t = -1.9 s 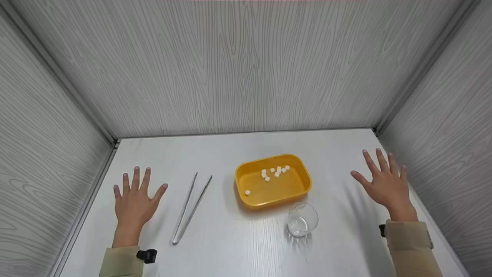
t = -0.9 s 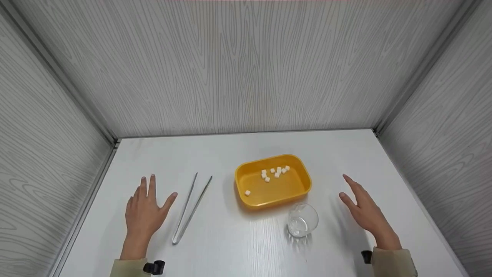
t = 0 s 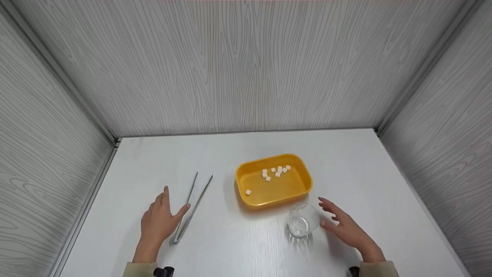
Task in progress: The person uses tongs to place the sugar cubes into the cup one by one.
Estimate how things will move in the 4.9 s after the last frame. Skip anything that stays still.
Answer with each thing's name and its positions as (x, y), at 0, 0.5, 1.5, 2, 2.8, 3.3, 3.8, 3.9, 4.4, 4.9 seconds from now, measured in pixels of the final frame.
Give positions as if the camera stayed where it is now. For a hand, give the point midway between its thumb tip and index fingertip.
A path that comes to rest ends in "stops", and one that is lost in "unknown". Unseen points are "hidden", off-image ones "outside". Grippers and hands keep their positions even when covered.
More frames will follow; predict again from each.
metal tongs: (191, 208) (191, 208) (191, 208) (191, 208) (190, 205) (186, 203) (185, 196) (186, 194) (197, 184) (214, 188)
clear glass cup: (304, 219) (304, 220) (310, 214) stops
left hand: (174, 192) (178, 194) (180, 203) (181, 212) (181, 214) (178, 206) (179, 203) (179, 200) (188, 190) (202, 193)
right hand: (315, 205) (304, 216) (306, 208) stops

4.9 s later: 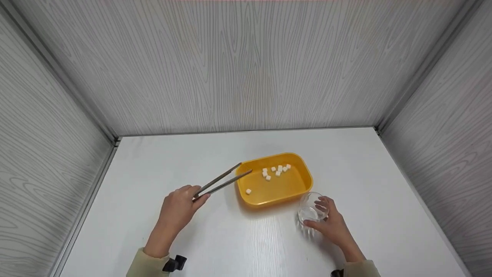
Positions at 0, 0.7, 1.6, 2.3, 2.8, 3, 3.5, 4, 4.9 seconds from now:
metal tongs: (214, 187) (222, 192) (231, 187) (239, 187) (240, 185) (241, 186) (241, 186) (242, 185) (246, 178)
white sugar cube: (248, 191) (248, 191) (248, 191) (248, 191) (248, 191) (248, 191) (249, 190) (251, 189) (277, 176)
left hand: (202, 192) (209, 195) (220, 184) (226, 178) (228, 174) (229, 174) (231, 174) (230, 174) (230, 179)

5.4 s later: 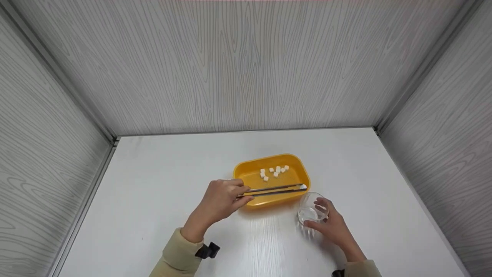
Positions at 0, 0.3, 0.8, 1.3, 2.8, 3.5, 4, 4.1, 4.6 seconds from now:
metal tongs: (268, 192) (280, 199) (281, 201) (266, 185) (240, 187) (239, 187) (244, 188) stops
white sugar cube: (303, 186) (314, 197) hidden hidden hidden hidden hidden hidden hidden
left hand: (249, 193) (257, 199) (263, 201) (248, 190) (227, 190) (227, 191) (230, 192) stops

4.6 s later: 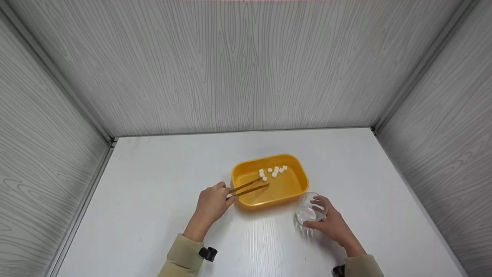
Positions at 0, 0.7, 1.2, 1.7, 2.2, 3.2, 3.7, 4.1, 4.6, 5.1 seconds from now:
metal tongs: (244, 189) (245, 188) (245, 188) (247, 183) (265, 190) (275, 199) (263, 195) (252, 191) (239, 185) (239, 185)
white sugar cube: (264, 178) (265, 179) (266, 179) (276, 169) (300, 177) hidden hidden hidden hidden hidden
left hand: (230, 193) (230, 192) (231, 190) (232, 188) (248, 195) (256, 203) (245, 200) (237, 195) (226, 189) (226, 188)

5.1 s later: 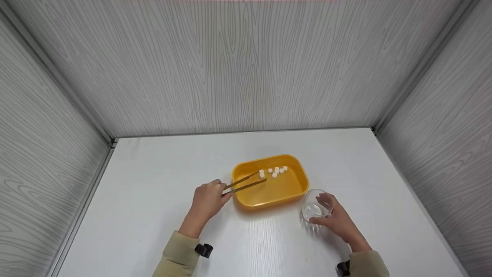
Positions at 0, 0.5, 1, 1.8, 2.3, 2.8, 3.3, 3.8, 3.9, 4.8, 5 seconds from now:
metal tongs: (239, 185) (240, 184) (241, 185) (242, 184) (243, 185) (243, 185) (243, 184) (253, 186) (257, 188) (283, 201) (284, 201)
white sugar cube: (262, 175) (262, 175) (262, 175) (263, 176) (264, 176) (264, 177) (265, 175) (281, 174) (287, 176) (315, 194) hidden
left hand: (226, 189) (227, 188) (228, 188) (228, 189) (229, 188) (230, 188) (230, 187) (239, 190) (241, 191) (262, 203) (264, 204)

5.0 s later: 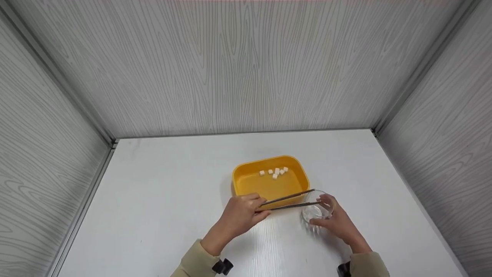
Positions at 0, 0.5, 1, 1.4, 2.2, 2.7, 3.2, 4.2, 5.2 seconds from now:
metal tongs: (284, 202) (267, 193) (246, 187) (237, 185) (241, 183) (243, 182) (244, 181) (243, 184) (269, 191)
white sugar cube: (262, 172) (262, 172) (262, 172) (262, 172) (262, 172) (262, 172) (263, 173) (264, 176) (298, 183)
left hand: (265, 205) (251, 196) (233, 190) (225, 188) (228, 184) (230, 184) (229, 183) (229, 187) (252, 195)

